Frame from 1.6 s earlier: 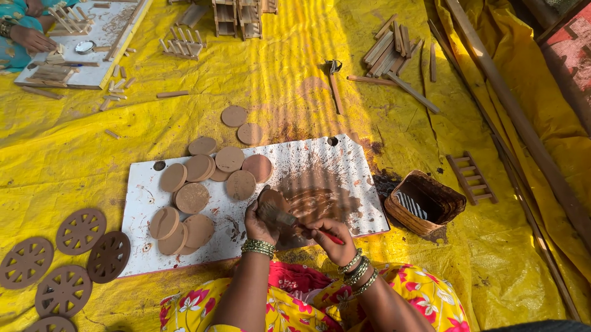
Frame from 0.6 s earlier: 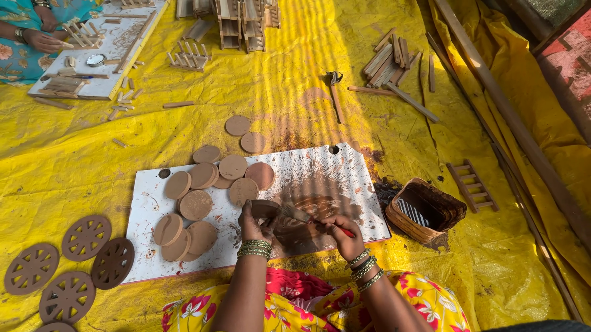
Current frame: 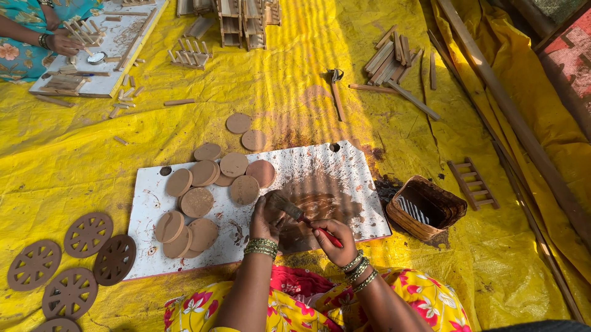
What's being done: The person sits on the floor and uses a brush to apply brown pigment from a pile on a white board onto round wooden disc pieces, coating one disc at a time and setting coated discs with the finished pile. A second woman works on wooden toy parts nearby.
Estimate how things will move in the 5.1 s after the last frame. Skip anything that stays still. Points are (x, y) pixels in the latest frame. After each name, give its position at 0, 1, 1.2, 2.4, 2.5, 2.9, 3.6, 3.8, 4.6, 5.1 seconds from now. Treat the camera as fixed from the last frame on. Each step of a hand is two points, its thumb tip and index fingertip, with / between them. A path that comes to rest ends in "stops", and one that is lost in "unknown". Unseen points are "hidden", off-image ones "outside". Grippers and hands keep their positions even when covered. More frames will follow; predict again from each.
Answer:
red-handled paintbrush: (306, 220) (315, 219) (306, 210) (299, 219) (287, 236) (291, 237) (287, 229) (277, 243) (286, 231) (301, 220)
round wooden disc: (275, 207) (267, 200) (271, 204) (275, 211) (269, 205) (277, 209) (263, 207) (256, 204) (253, 204) (263, 204)
left hand: (259, 190)/(267, 193) (249, 196)/(266, 186) (255, 202)/(268, 187) (255, 197)/(266, 185) (249, 196)/(261, 183) (258, 198)/(272, 189) (241, 199)/(253, 183) (232, 199)/(243, 183) (229, 201)/(240, 186) (242, 196)/(252, 182)
right hand: (318, 232)/(315, 225) (321, 222)/(319, 220) (322, 224)/(316, 220) (307, 240)/(302, 224) (301, 258)/(293, 237) (304, 256)/(295, 235) (303, 254)/(294, 237) (300, 266)/(290, 246) (304, 255)/(299, 250) (315, 241)/(309, 225)

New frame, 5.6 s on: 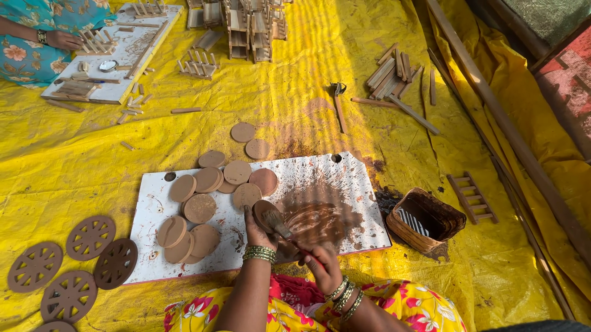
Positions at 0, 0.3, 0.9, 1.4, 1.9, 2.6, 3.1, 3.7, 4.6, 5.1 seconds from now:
red-handled paintbrush: (292, 240) (293, 240) (288, 243) (289, 244) (297, 241) (294, 234) (293, 240) (286, 249) stops
left hand: (240, 202)/(264, 196) (245, 204)/(265, 201) (249, 203)/(267, 205) (245, 204)/(263, 202) (260, 201)/(267, 194) (254, 199)/(269, 195) (261, 206)/(270, 199) (252, 206)/(264, 201) (251, 204)/(264, 199) (243, 204)/(256, 195)
right hand: (307, 257)/(301, 246) (308, 255)/(301, 243) (306, 260)/(301, 254) (306, 259)/(299, 255) (316, 238)/(304, 236) (310, 250)/(301, 239) (306, 258)/(299, 245) (304, 267)/(296, 256) (300, 278)/(297, 266) (301, 271)/(299, 263)

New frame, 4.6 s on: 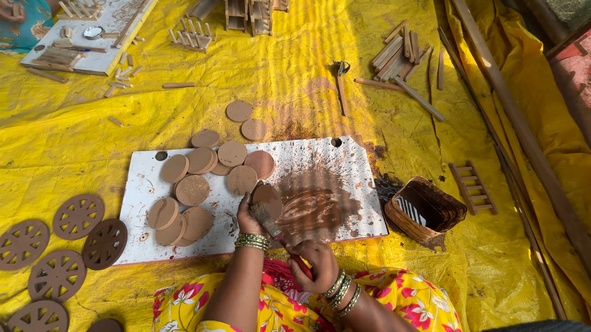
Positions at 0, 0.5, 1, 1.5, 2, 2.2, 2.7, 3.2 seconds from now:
red-handled paintbrush: (281, 241) (281, 237) (286, 234) (290, 230) (285, 232) (296, 222) (318, 210) (338, 208)
round wooden disc: (267, 202) (261, 200) (264, 199) (266, 201) (260, 199) (267, 199) (234, 199) (107, 272)
left hand: (246, 187)/(260, 181) (238, 186)/(252, 178) (243, 187)/(255, 176) (243, 187)/(253, 177) (236, 186)/(248, 175) (241, 186)/(254, 176) (200, 194)/(219, 174) (63, 276)/(95, 250)
right hand: (295, 263)/(292, 251) (295, 256)/(294, 248) (302, 254)/(300, 245) (302, 249)/(301, 239) (297, 250)/(296, 243) (305, 239)/(304, 233) (327, 223)/(323, 214) (342, 200)/(338, 196)

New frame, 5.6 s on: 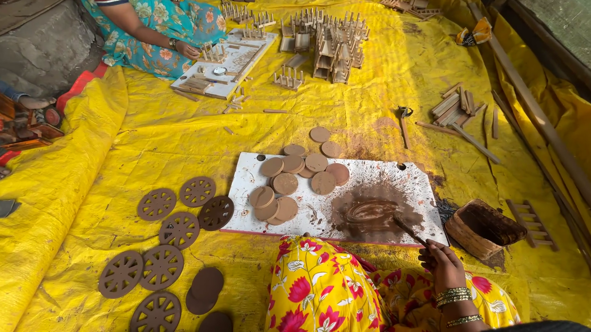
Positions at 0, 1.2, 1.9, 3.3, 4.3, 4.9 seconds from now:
red-handled paintbrush: (413, 234) (473, 239) (477, 242) (494, 240) (519, 226) (513, 232)
left hand: (164, 320)/(132, 316) (322, 207)/(316, 198) (328, 215)/(324, 204) (343, 211)/(337, 203) (330, 198)/(301, 177) (327, 202)/(300, 176)
right hand: (433, 242)/(425, 236) (484, 226)/(484, 229) (485, 229)/(484, 232) (510, 224)/(509, 238) (530, 250)/(521, 242) (523, 243)/(519, 236)

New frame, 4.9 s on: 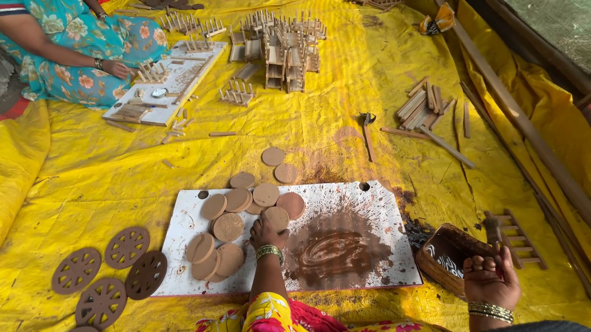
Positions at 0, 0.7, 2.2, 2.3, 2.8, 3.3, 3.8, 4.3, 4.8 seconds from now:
red-handled paintbrush: (496, 245) (488, 255) (333, 273) (345, 262) (337, 276) (347, 265) (334, 271) (345, 267) (337, 272)
round wooden disc: (275, 219) (299, 213) (311, 241) (314, 244) (322, 247) (321, 249) (310, 242) stops
left hand: (293, 230)/(260, 204) (299, 209)/(307, 201) (289, 230)/(307, 222) (293, 231)/(310, 224) (304, 234)/(324, 227) (297, 226)/(319, 224) (289, 223)/(310, 221) (294, 228)/(311, 221) (289, 226)/(305, 219)
right hand: (507, 257)/(502, 250) (509, 243)/(494, 237) (340, 283)/(341, 282) (344, 276)/(344, 278) (345, 283)/(345, 283) (348, 274)/(348, 278) (344, 276)/(346, 282) (348, 278)/(352, 282) (345, 281)/(351, 289)

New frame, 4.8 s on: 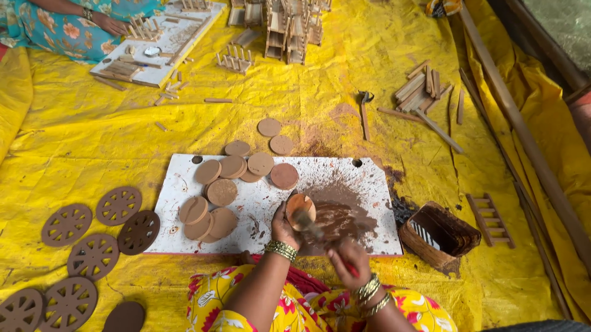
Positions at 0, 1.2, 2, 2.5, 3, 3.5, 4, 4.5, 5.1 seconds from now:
red-handled paintbrush: (324, 242) (329, 236) (309, 255) (321, 238) (325, 236) (332, 233) (339, 225) (320, 241) (324, 240)
round wooden disc: (300, 211) (304, 218) (284, 205) (284, 207) (291, 209) (287, 209) (303, 215) (291, 211) (282, 213)
left hand: (280, 196)/(296, 191) (287, 200)/(302, 196) (262, 197)/(277, 187) (259, 198)/(275, 187) (269, 199)/(285, 189) (267, 195)/(281, 188) (286, 197)/(298, 192) (272, 188)/(286, 198) (262, 188)/(282, 198)
right hand: (331, 250)/(336, 257) (330, 250)/(329, 252) (320, 261)/(321, 264) (325, 250)/(325, 255) (332, 246)/(331, 249) (334, 240)/(340, 247) (340, 227)/(342, 235) (329, 253)/(328, 251) (328, 250)/(326, 246)

